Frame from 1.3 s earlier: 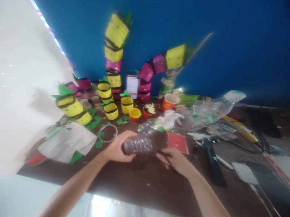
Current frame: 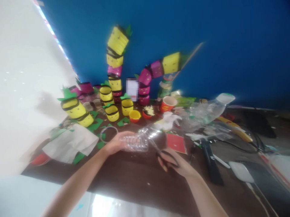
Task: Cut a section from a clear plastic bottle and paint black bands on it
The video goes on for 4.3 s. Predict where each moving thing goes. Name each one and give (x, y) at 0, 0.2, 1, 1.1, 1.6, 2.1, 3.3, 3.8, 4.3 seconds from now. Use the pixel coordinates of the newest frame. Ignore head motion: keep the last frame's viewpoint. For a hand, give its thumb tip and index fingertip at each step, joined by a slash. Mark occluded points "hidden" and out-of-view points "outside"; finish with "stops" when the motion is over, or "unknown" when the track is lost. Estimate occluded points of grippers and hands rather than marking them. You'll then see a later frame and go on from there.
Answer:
clear plastic bottle bottom section: (135, 143) (135, 143) (129, 138) (124, 129) (120, 125) (122, 126) (137, 134) (134, 131) (134, 129)
clear plastic bottle top section: (149, 133) (149, 133) (146, 132) (147, 131) (147, 131) (162, 121) (95, 110) stops
black-handled scissors: (161, 153) (160, 153) (156, 150) (159, 151) (150, 152) (150, 152) (150, 152) (150, 152) hidden
left hand: (126, 144)/(134, 134) (126, 144)/(135, 134) (120, 138)/(130, 129) (113, 130)/(124, 124) (112, 125)/(122, 118) (115, 130)/(123, 119) (135, 149)/(133, 131) (133, 138)/(130, 126) (133, 139)/(131, 127)
right hand: (158, 153)/(161, 165) (158, 153)/(161, 165) (155, 149)/(156, 160) (156, 156)/(159, 163) (162, 143)/(156, 137) (158, 127)/(164, 114) (89, 122)/(99, 112) (90, 115)/(98, 107) (91, 113)/(96, 95)

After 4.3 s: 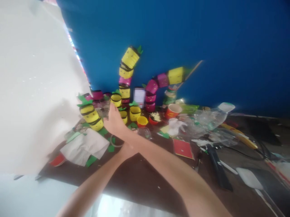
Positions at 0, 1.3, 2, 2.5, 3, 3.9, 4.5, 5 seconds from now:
clear plastic bottle bottom section: (143, 134) (145, 137) (148, 139) (147, 139) (147, 140) (146, 139) (147, 141) (148, 141)
black-handled scissors: hidden (171, 141) (166, 144) (167, 144) (165, 146) (164, 146) (166, 147) (167, 147)
left hand: (143, 143)/(140, 132) (144, 147)/(141, 130) (145, 149)/(143, 132) (145, 148)/(142, 133) (145, 148)/(142, 133) (145, 149)/(140, 133) (145, 151)/(142, 134) (145, 151)/(143, 132)
right hand: (108, 118)/(111, 103) (165, 144)/(168, 147) (162, 150)/(167, 153) (164, 148)/(166, 152) (162, 151)/(169, 155) (162, 151)/(167, 156) (163, 151)/(169, 156) (164, 149)/(170, 156)

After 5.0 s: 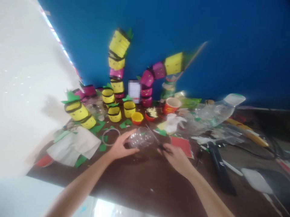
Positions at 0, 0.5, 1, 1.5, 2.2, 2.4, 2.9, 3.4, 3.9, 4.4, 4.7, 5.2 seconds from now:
clear plastic bottle bottom section: (141, 139) (141, 140) (141, 145) (141, 144) (142, 148) (140, 146) (129, 128) (127, 129) (127, 130) (132, 133) (137, 137) (139, 139)
black-handled scissors: (160, 146) (160, 146) (161, 149) (162, 145) (160, 151) (160, 146) (163, 141) (161, 142) (161, 143) (157, 148) (154, 150) (153, 149)
left hand: (137, 150)/(136, 129) (136, 151)/(136, 129) (135, 155)/(137, 131) (134, 153)/(137, 134) (132, 151)/(140, 139) (130, 146)/(139, 138) (128, 133)/(127, 127) (130, 137)/(120, 129) (129, 137)/(124, 122) (134, 143)/(126, 125) (138, 146)/(133, 127) (138, 146)/(138, 134)
right hand: (158, 148)/(165, 155) (158, 150)/(166, 156) (163, 151)/(165, 157) (165, 148)/(168, 155) (157, 152)/(166, 159) (156, 148)/(164, 155) (159, 145)/(164, 151) (160, 146)/(164, 151) (159, 146)/(164, 151) (155, 149)/(161, 158) (154, 153)/(157, 161) (153, 151)/(157, 160)

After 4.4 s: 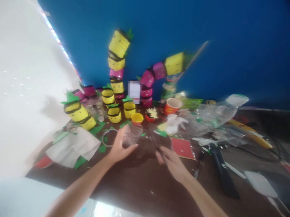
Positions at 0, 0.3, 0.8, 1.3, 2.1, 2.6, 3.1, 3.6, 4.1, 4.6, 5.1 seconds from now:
clear plastic bottle bottom section: (132, 134) (138, 138) (139, 140) (139, 139) (139, 140) (137, 138) (134, 134) (135, 143) (138, 150) (139, 148) (135, 137)
black-handled scissors: (158, 149) (155, 152) (154, 151) (156, 151) (156, 149) (160, 149) (159, 146) (159, 145) (158, 147) (155, 148) (152, 155)
left hand: (135, 144)/(127, 126) (138, 147)/(133, 129) (139, 148)/(139, 135) (139, 148)/(138, 134) (140, 153)/(135, 130) (138, 151)/(132, 128) (132, 141)/(131, 125) (136, 153)/(133, 132) (137, 155)/(136, 138) (137, 152)/(135, 137) (137, 148)/(130, 130)
right hand: (155, 151)/(162, 160) (154, 155)/(157, 164) (153, 153)/(158, 163) (152, 153)/(158, 161) (153, 152)/(162, 161) (156, 151)/(165, 160) (160, 150)/(161, 150) (161, 149)/(161, 146) (161, 150)/(161, 147) (158, 152)/(158, 147) (169, 138)/(168, 133)

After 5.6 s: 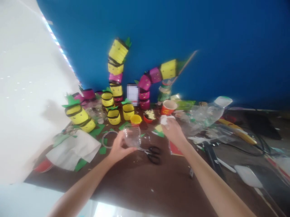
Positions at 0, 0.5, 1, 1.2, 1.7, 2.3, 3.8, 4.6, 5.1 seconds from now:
clear plastic bottle bottom section: (132, 137) (133, 137) (132, 136) (133, 136) (133, 139) (135, 142) stops
crumpled white tissue: (167, 121) (167, 127) (164, 125) stops
pale yellow jagged scrap: (150, 114) (150, 114) (150, 114) (150, 114) (150, 114) (150, 114) (159, 105) (161, 95) (156, 94)
left hand: (136, 148)/(130, 131) (133, 144)/(132, 133) (129, 139)/(131, 132) (131, 140)/(131, 131) (133, 144)/(133, 134) (134, 147)/(135, 137) stops
right hand: (164, 124)/(162, 122) (167, 133)/(168, 125) (153, 152)/(149, 150) (150, 149)/(146, 150) (165, 138)/(160, 134) (158, 120)/(155, 120) (156, 106)/(156, 109) (166, 93)/(163, 96) (158, 92)/(157, 95)

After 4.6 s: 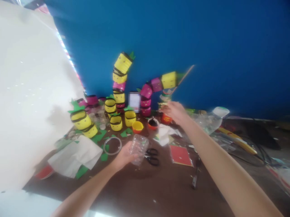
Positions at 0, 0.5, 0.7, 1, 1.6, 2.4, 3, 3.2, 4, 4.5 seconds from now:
red paintbrush: hidden hidden hidden hidden (171, 132) (176, 125) (201, 123) (202, 127) (176, 108) (179, 110)
right hand: (167, 101)/(164, 105) (159, 101)/(158, 103) (165, 109)/(162, 107) (174, 133)/(172, 132) (170, 134)/(169, 136) (185, 129)/(179, 125) (212, 128)/(208, 127) (213, 132)/(210, 131) (181, 104)/(178, 105) (182, 98)/(188, 88)

